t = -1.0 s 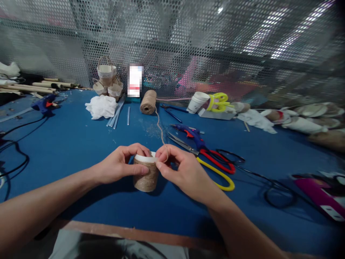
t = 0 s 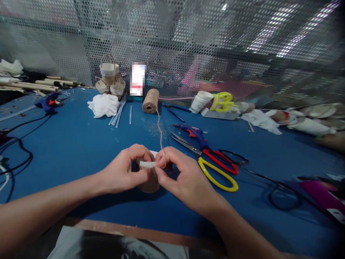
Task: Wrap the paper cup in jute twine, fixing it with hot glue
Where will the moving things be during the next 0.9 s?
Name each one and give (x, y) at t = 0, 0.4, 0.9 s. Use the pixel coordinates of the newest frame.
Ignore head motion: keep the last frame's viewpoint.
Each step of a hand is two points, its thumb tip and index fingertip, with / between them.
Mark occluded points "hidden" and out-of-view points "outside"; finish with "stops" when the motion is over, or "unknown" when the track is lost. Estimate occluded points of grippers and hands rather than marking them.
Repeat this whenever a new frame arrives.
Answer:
jute twine strand: (161, 134) (153, 134) (149, 134)
left hand: (151, 170)/(148, 170) (150, 169)/(146, 169) (150, 166)/(143, 165)
right hand: (159, 166)/(165, 172) (163, 160)/(160, 157) (201, 131)/(203, 134)

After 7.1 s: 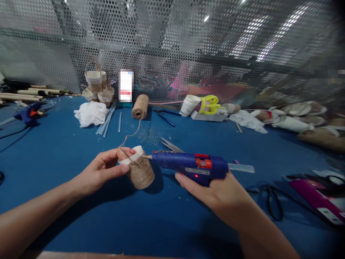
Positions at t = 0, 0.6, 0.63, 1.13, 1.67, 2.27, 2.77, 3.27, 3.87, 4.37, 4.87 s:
twine-wrapped paper cup: (139, 170) (140, 171) (140, 171) (140, 172) (140, 171) (139, 169) (138, 169) (137, 165) (135, 166) (138, 175) (141, 185)
blue hot glue gun: (193, 167) (195, 165) (195, 165) (195, 165) (192, 167) (191, 166) (190, 166) (197, 132) (194, 137) (190, 142) (190, 142)
jute twine strand: (129, 136) (129, 135) (129, 135) (129, 135) (129, 135) (128, 137) (128, 136) (127, 134) (125, 137) (146, 131) (156, 134)
left hand: (128, 166)/(126, 169) (128, 168)/(126, 171) (128, 168)/(126, 171) (128, 169)/(125, 170) (131, 168)/(127, 170) (132, 167)/(128, 169) (132, 167)/(127, 169) (127, 164)/(123, 167) (131, 164)/(127, 166) (132, 170)/(128, 172) (131, 177)/(127, 178)
right hand: (178, 176)/(174, 175) (179, 173)/(178, 180) (179, 172)/(180, 181) (178, 172)/(180, 180) (177, 175)/(175, 179) unknown

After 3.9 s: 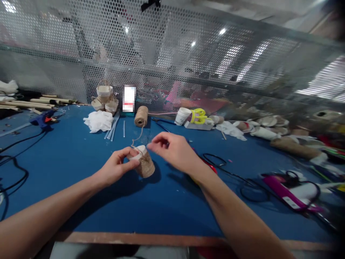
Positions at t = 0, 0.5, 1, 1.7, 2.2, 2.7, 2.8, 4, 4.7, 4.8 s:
twine-wrapped paper cup: (144, 163) (147, 169) (152, 174) (152, 178) (150, 181) (145, 180) (145, 180) (147, 181) stops
jute twine strand: (136, 140) (152, 136) (160, 138) (158, 139) (158, 140) (154, 142) (153, 142) (152, 142) (147, 144) (146, 146)
left hand: (141, 161)/(137, 163) (143, 165)/(139, 167) (144, 168)/(140, 170) (141, 169)/(138, 169) (138, 169)/(137, 170) (146, 179)/(145, 173) (147, 180)/(145, 175) (147, 177)/(143, 177) (146, 174)/(142, 178) (147, 173)/(141, 176)
right hand: (149, 144)/(154, 145) (154, 147)/(153, 149) (157, 152)/(158, 155) (156, 156)/(158, 158) (158, 159)/(162, 161) (153, 164)/(155, 167) (152, 165)/(154, 168) (153, 169)/(156, 170) (153, 164)/(154, 163) (165, 144)/(164, 145)

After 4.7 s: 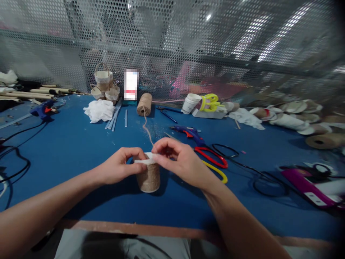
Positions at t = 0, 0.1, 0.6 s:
twine-wrapped paper cup: (148, 174) (149, 175) (149, 164)
jute twine strand: (149, 134) (148, 135) (138, 131)
left hand: (148, 166)/(143, 169) (148, 165)/(142, 168) (143, 154)/(136, 156)
right hand: (155, 155)/(157, 154) (170, 134)/(169, 134) (187, 132)/(189, 131)

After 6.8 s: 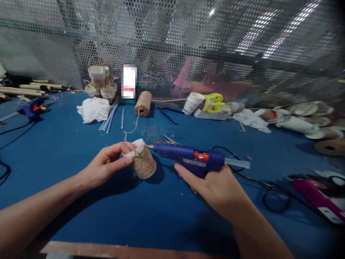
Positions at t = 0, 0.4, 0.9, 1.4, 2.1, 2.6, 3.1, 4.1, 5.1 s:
twine-wrapped paper cup: (142, 160) (143, 162) (143, 163) (144, 163) (144, 163) (144, 162) (145, 163) (143, 162) (147, 177)
blue hot glue gun: (193, 159) (192, 154) (194, 153) (196, 152) (196, 153) (193, 156) (194, 148) (189, 129) (194, 137)
jute twine strand: (128, 132) (129, 132) (129, 132) (130, 131) (130, 131) (129, 131) (129, 131) (128, 131) (157, 131)
left hand: (131, 158)/(130, 162) (131, 158)/(129, 163) (132, 159)/(129, 164) (131, 159)/(129, 164) (131, 159)/(130, 164) (131, 160)/(129, 165) (130, 160)/(129, 164) (133, 159)/(130, 163) (137, 169)/(134, 171)
right hand: (178, 168)/(172, 171) (176, 162)/(196, 182) (178, 162)/(193, 178) (180, 163)/(192, 178) (179, 164)/(191, 180) (178, 167)/(194, 186) (181, 159)/(187, 173) (188, 129)/(192, 132) (158, 150)/(160, 151)

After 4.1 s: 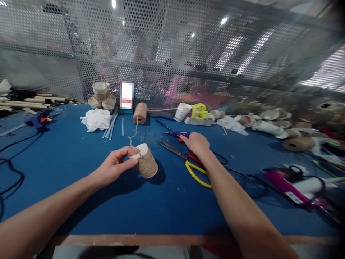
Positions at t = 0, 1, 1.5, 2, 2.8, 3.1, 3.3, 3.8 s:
twine-wrapped paper cup: (146, 162) (150, 173) (150, 176) (150, 176) (149, 176) (146, 180) (146, 179) (144, 177)
blue hot glue gun: (181, 135) (185, 140) stops
jute twine strand: (132, 137) (155, 136) (155, 137) (154, 137) (155, 138) (148, 141) stops
left hand: (137, 160)/(135, 163) (141, 167)/(139, 169) (140, 168)/(137, 170) (139, 167)/(136, 168) (138, 169)/(141, 164) (147, 173)/(142, 172) (146, 174)/(140, 174) (147, 170)/(139, 171)
right hand: (180, 135)/(184, 137) (157, 151)/(158, 152) (157, 155)/(158, 156) (155, 155)/(157, 156) (157, 159)/(159, 159) (151, 164)/(153, 165) (152, 163)/(154, 164) (153, 162)/(157, 166)

